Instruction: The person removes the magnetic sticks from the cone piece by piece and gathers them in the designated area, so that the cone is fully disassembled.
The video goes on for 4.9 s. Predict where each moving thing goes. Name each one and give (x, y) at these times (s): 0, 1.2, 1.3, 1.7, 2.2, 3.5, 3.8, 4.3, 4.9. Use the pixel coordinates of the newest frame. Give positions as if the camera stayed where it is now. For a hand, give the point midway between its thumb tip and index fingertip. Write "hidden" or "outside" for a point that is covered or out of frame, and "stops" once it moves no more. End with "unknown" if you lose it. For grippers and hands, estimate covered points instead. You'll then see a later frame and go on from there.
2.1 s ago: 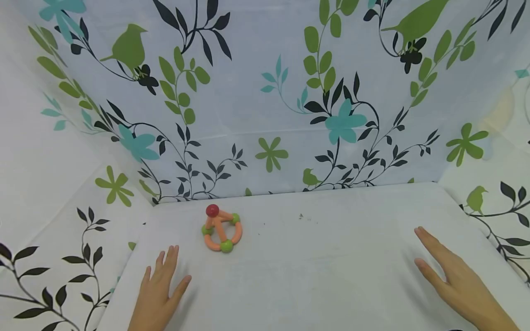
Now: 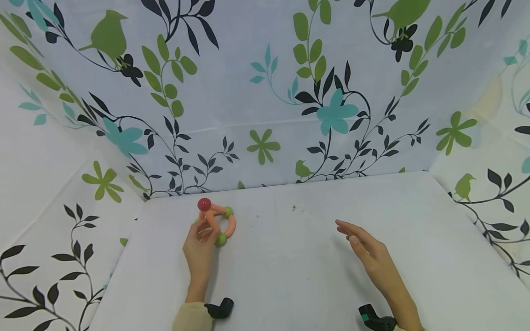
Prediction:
orange magnetic stick cone frame with green balls: (216, 224) (237, 232) (243, 233) (260, 240) (274, 248) (297, 263) stops
red magnetic ball: (205, 204) (228, 211) (234, 212) (251, 218) (266, 225) (296, 239) (295, 238) (296, 239) (299, 241)
straight orange magnetic stick: (218, 209) (241, 216) (247, 218) (265, 226) (279, 234) (308, 248) (308, 247) (308, 247) (309, 254)
left hand: (209, 222) (229, 230) (234, 232) (248, 238) (260, 245) (284, 246) (286, 251) stops
right hand: (339, 229) (315, 228) (314, 228) (304, 229) (291, 233) (289, 240) (290, 242) (290, 242) (293, 240)

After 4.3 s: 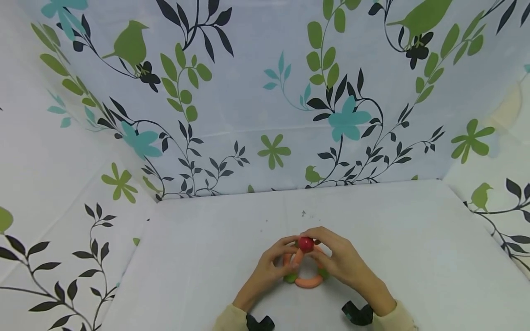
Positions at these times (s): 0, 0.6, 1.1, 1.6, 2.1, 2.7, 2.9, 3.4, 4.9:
red magnetic ball: (306, 245) (309, 246) (313, 245) (314, 244) (322, 234) (342, 224) (346, 222) (352, 218) (350, 215)
right hand: (299, 247) (304, 245) (305, 246) (306, 245) (315, 236) (334, 224) (339, 222) (347, 219) (347, 213)

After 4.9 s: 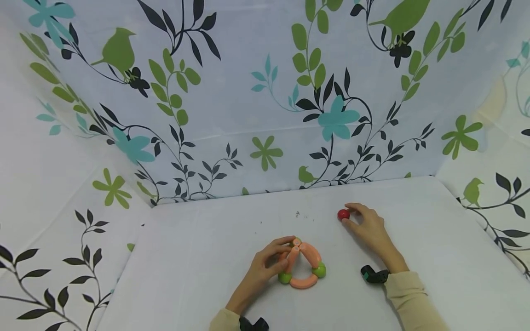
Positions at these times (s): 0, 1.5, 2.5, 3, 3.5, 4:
orange magnetic stick cone frame with green balls: (301, 268) (300, 266) (299, 257) (298, 257) (298, 255) (296, 249)
straight orange magnetic stick: hidden (297, 242) (300, 233) (300, 233) (299, 230) (298, 227)
left hand: (287, 256) (283, 271) (275, 259) (291, 274) (299, 272) (300, 263)
right hand: (340, 213) (315, 238) (303, 253) stops

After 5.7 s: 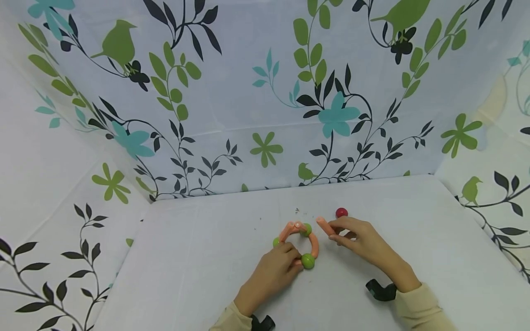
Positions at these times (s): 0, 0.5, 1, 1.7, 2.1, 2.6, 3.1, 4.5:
straight orange magnetic stick: (326, 228) (336, 216) (346, 209) (356, 209) (357, 213) (359, 217) stops
right hand: (325, 234) (335, 225) (345, 215) (355, 215) (358, 218) (359, 220) (359, 222) (339, 225)

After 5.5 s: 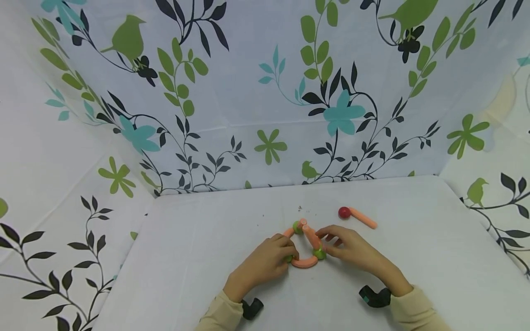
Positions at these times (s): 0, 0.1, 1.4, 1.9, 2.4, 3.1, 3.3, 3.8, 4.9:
straight orange magnetic stick: (311, 237) (311, 237) (316, 242) (323, 243) (322, 245) (318, 250) (319, 249) (332, 234) (371, 207)
left hand: (287, 259) (287, 259) (303, 263) (311, 252) (316, 252) (313, 252) (313, 252) (315, 255) (313, 262)
right hand: (314, 241) (313, 242) (309, 245) (314, 248) (312, 250) (311, 253) (311, 253) (326, 238) (368, 211)

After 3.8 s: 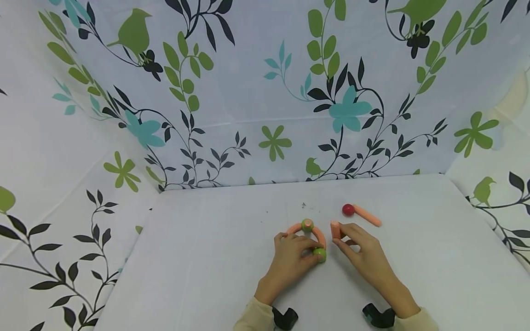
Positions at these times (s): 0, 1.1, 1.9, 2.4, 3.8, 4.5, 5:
orange magnetic stick cone frame with green balls: (307, 242) (308, 246) (309, 246) (309, 245) (307, 249) (308, 252) (309, 256)
straight orange magnetic stick: (336, 231) (376, 205) (384, 210) (387, 217) stops
left hand: (319, 252) (317, 259) (317, 258) (318, 258) (297, 239) (294, 235) (298, 231)
right hand: (330, 235) (372, 209) (381, 214) (383, 220) (379, 211) (345, 220) (320, 232)

